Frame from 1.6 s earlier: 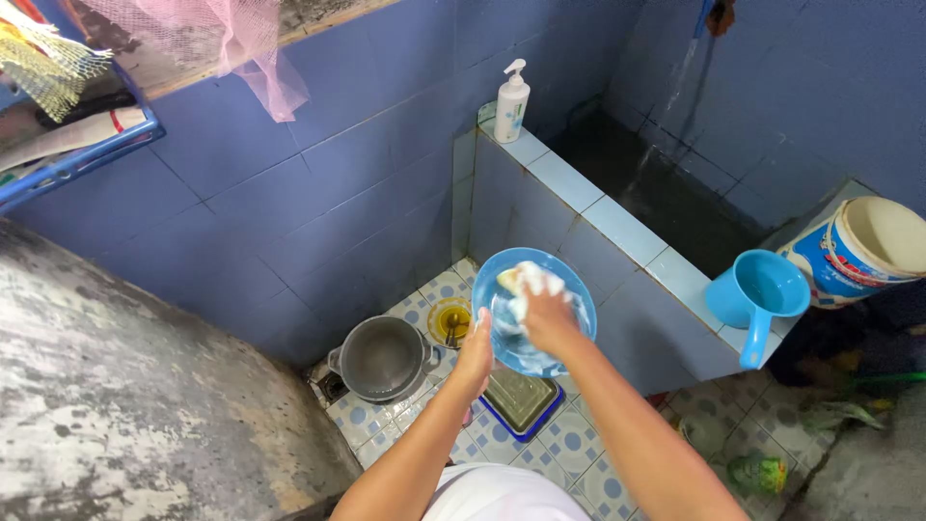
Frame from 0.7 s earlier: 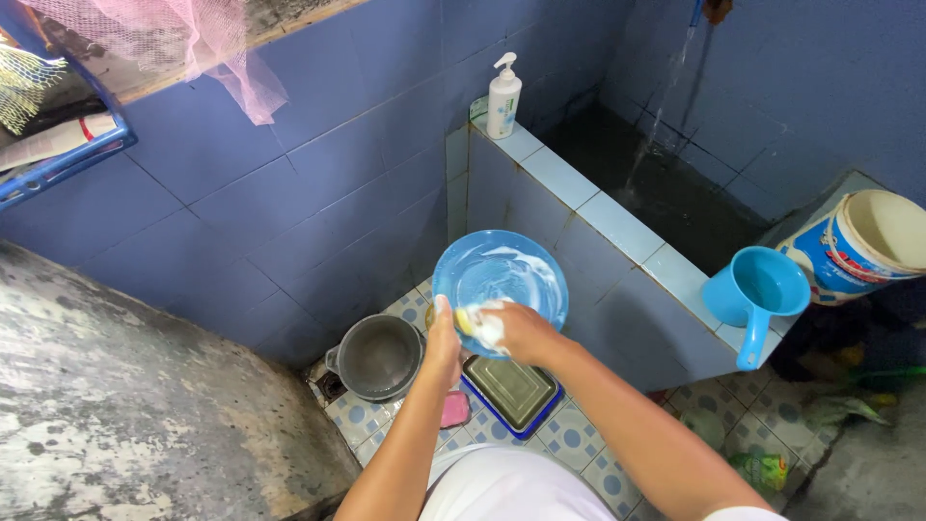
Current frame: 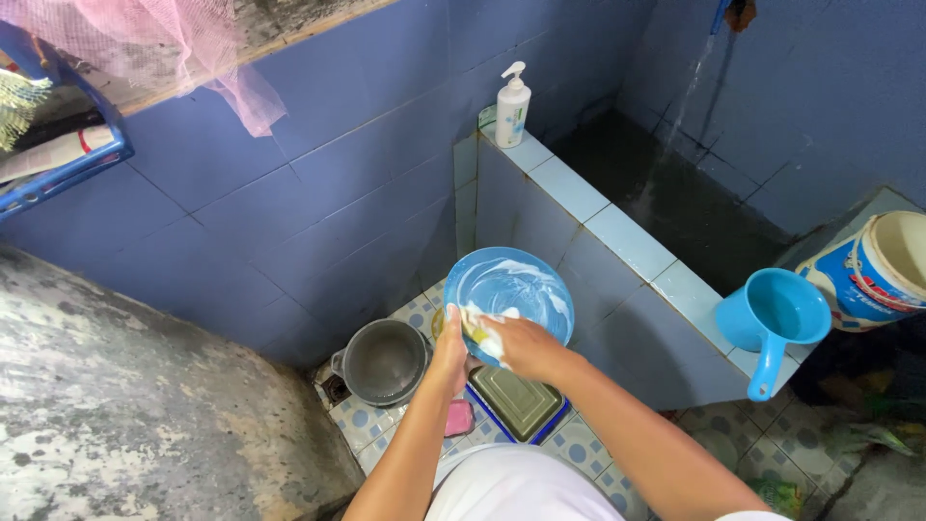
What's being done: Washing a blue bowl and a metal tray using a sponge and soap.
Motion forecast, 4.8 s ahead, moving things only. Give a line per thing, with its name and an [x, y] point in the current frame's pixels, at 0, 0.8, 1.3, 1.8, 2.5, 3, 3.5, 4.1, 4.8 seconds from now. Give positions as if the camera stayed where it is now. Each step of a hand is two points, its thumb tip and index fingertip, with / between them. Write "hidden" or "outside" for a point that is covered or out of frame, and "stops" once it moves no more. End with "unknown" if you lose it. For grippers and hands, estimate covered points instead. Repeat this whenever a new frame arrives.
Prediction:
blue plastic bowl: [509, 304] [505, 295] [533, 305] [516, 316] [513, 311] [506, 297] [505, 275] [493, 290] [499, 331]
yellow soapy sponge: [482, 331] [490, 332] [493, 294] [538, 267] [552, 283] [488, 334] [538, 299] [580, 267] [490, 267]
left hand: [451, 306]/[480, 309] [450, 303]/[466, 299] [478, 308]/[488, 303] [463, 313]/[476, 307] [457, 308]/[466, 303] [448, 298]/[454, 302] [454, 283]/[468, 272] [431, 286]/[447, 276] [471, 313]/[484, 307]
right hand: [500, 355]/[477, 320] [510, 347]/[490, 326] [513, 334]/[501, 296] [559, 301]/[541, 274] [564, 300]/[555, 287] [513, 363]/[484, 329] [531, 319]/[519, 299] [580, 274]/[582, 256] [506, 316]/[485, 285]

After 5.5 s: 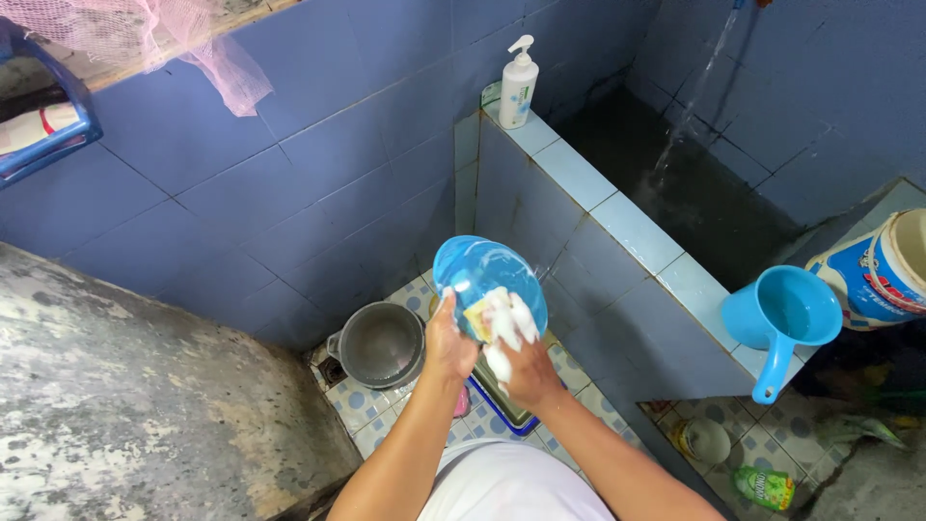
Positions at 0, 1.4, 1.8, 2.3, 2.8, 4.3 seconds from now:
blue plastic bowl: [491, 287] [480, 282] [492, 271] [490, 291] [525, 298] [502, 290]
yellow soapy sponge: [491, 316] [529, 278] [544, 286] [554, 292] [493, 276] [472, 319]
left hand: [448, 289]/[470, 277] [494, 328]/[506, 302] [513, 341]/[511, 311] [449, 313]/[448, 291] [477, 300]/[483, 287] [446, 302]/[452, 291]
right hand: [494, 349]/[485, 322] [529, 271]/[517, 251] [536, 279]/[536, 279] [556, 294]/[544, 283] [504, 325]/[502, 284] [492, 353]/[478, 309]

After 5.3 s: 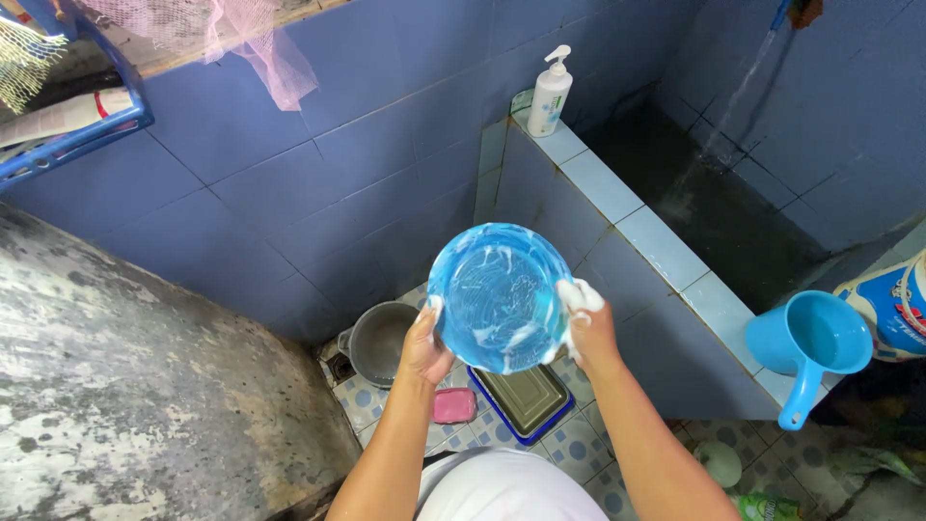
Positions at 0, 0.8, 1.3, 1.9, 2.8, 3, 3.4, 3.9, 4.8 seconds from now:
blue plastic bowl: [501, 298] [502, 335] [497, 294] [497, 304] [537, 340] [513, 325] [548, 344] [585, 379] [509, 406]
yellow soapy sponge: [561, 301] [510, 276] [540, 324] [546, 340] [515, 304] [507, 344] [533, 324] [577, 337] [592, 395]
left hand: [437, 306]/[445, 291] [479, 324]/[489, 308] [504, 340]/[512, 320] [472, 324]/[474, 280] [487, 326]/[499, 312] [463, 321]/[470, 302] [488, 331]/[495, 312] [498, 359]/[499, 340] [449, 421]/[443, 411]
right hand: [562, 291]/[551, 281] [521, 325]/[521, 284] [549, 305]/[534, 300] [544, 331]/[542, 325] [511, 359]/[524, 315] [514, 389]/[504, 351] [530, 386]/[533, 337] [583, 394]/[571, 355] [598, 420]/[588, 388]

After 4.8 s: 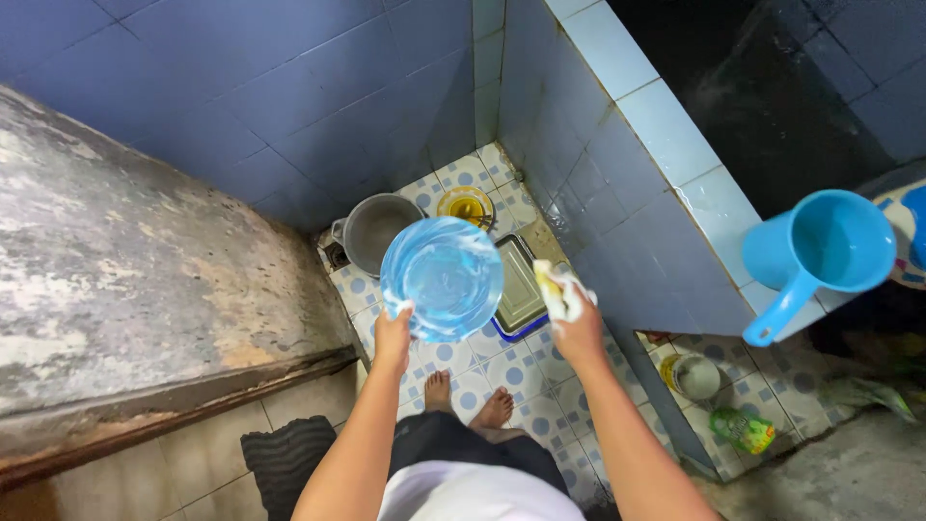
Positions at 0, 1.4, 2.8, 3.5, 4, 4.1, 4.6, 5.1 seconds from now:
blue plastic bowl: [443, 278] [436, 297] [426, 298] stops
yellow soapy sponge: [551, 285] [544, 295] [542, 306] [543, 305] [544, 304] [541, 303] [529, 294] [529, 304]
rectangular metal tray: [517, 285] [517, 285] [485, 260] [484, 259] [488, 259] [488, 260] [483, 251] [477, 207]
left hand: [411, 305]/[408, 296] [413, 309]/[414, 302] [445, 250]/[444, 243] [442, 256]/[437, 253] [446, 246]/[448, 237] [451, 247]/[448, 244] [443, 249]/[451, 237] [424, 251]/[426, 237]
right hand: [554, 310]/[547, 278] [551, 300]/[555, 286] [554, 314]/[558, 299] [551, 309]/[557, 297] [552, 309]/[557, 296] [549, 307]/[554, 295] [536, 297]/[540, 285] [532, 308]/[539, 296]

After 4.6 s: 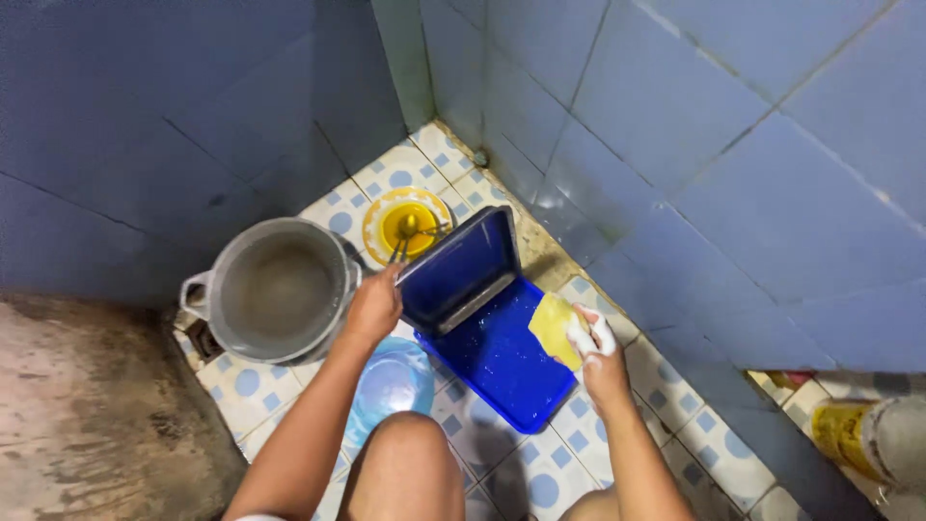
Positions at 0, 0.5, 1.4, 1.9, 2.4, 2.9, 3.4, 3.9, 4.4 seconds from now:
yellow soapy sponge: [558, 329] [570, 350] outside hidden hidden hidden outside outside hidden
rectangular metal tray: [459, 271] [422, 197] hidden hidden hidden hidden hidden hidden hidden
left hand: [394, 288]/[402, 264] [352, 301]/[352, 275] outside unknown
right hand: [572, 330]/[573, 307] [579, 358]/[582, 331] [619, 130]/outside unknown

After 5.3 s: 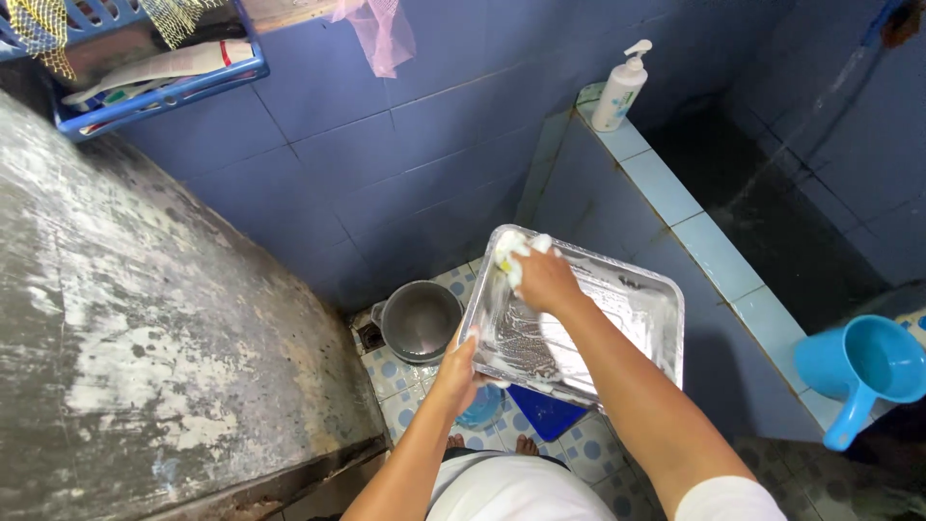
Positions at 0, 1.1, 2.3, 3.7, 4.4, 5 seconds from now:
yellow soapy sponge: [511, 253] [517, 265] [576, 314] [481, 281] [455, 281] [544, 245]
rectangular metal tray: [574, 321] [578, 315] [534, 289] [481, 260] [461, 242] [501, 261]
left hand: [476, 333]/[482, 317] [476, 331]/[485, 321] [456, 323]/[463, 310] [458, 344]/[467, 294] [438, 343]/[436, 298] [452, 336]/[428, 296]
right hand: [516, 290]/[510, 252] [526, 305]/[518, 264] [576, 339]/[580, 306] [467, 302]/[469, 268] [449, 305]/[455, 276] [540, 272]/[552, 237]

